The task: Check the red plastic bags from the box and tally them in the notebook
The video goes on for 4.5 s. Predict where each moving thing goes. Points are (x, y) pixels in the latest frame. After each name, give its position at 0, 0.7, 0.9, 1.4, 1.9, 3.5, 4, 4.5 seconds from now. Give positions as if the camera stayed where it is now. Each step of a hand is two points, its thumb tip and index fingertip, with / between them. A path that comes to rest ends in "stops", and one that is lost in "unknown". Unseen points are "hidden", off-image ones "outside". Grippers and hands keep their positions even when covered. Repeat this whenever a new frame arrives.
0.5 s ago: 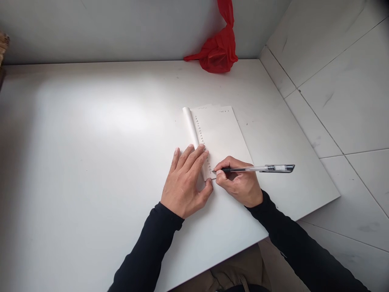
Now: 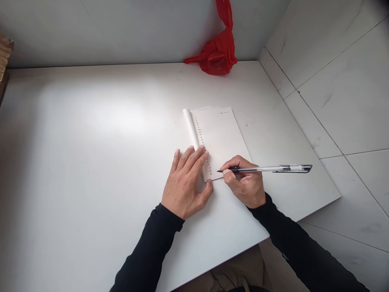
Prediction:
black and clear pen: (264, 169) (280, 169) (280, 166) (280, 164) (278, 164) (277, 182) (284, 188) (292, 195)
white notebook: (218, 141) (218, 141) (218, 141) (218, 141) (218, 141) (227, 177) (236, 201) (234, 198)
left hand: (207, 180)/(209, 155) (204, 180)/(207, 154) (202, 181)/(206, 155) (198, 182)/(207, 154) (192, 171)/(202, 150) (222, 188)/(218, 172) (196, 193)/(204, 177) (190, 191)/(209, 184)
right hand: (226, 173)/(223, 174) (250, 148)/(248, 144) (251, 147)/(249, 143) (252, 146)/(248, 144) (251, 146)/(247, 144) (251, 161)/(249, 151) unknown

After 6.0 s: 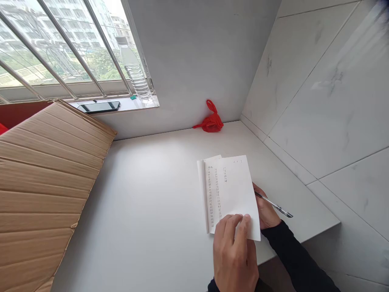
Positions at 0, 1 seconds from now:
black and clear pen: (274, 204) (259, 189)
left hand: (243, 235)/(255, 218) (204, 196)/(199, 186)
right hand: (242, 189)/(241, 187) (236, 177)/(232, 171)

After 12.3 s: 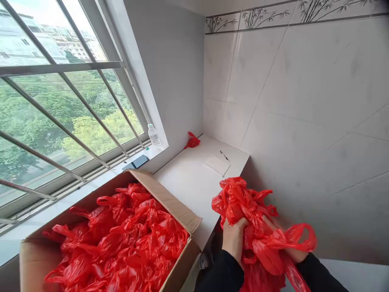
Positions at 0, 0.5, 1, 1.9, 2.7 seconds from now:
black and clear pen: (224, 155) (224, 155) (224, 155) (216, 175) (216, 195)
bunch of red plastic bags: (258, 231) (206, 191) (200, 146) (205, 143) (205, 143)
left hand: (248, 223)/(243, 216) (198, 174)/(196, 175) (193, 145)/(191, 143) (191, 180)/(187, 173) (201, 205)/(197, 199)

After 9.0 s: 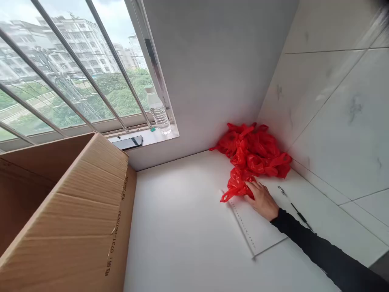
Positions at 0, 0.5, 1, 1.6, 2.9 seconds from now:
single red plastic bag: (239, 183) (219, 232) (213, 231) (220, 237) (218, 242)
right hand: (246, 193)/(243, 181) (240, 233)/(225, 219) (243, 221)/(238, 212) (241, 255)/(233, 252) unknown

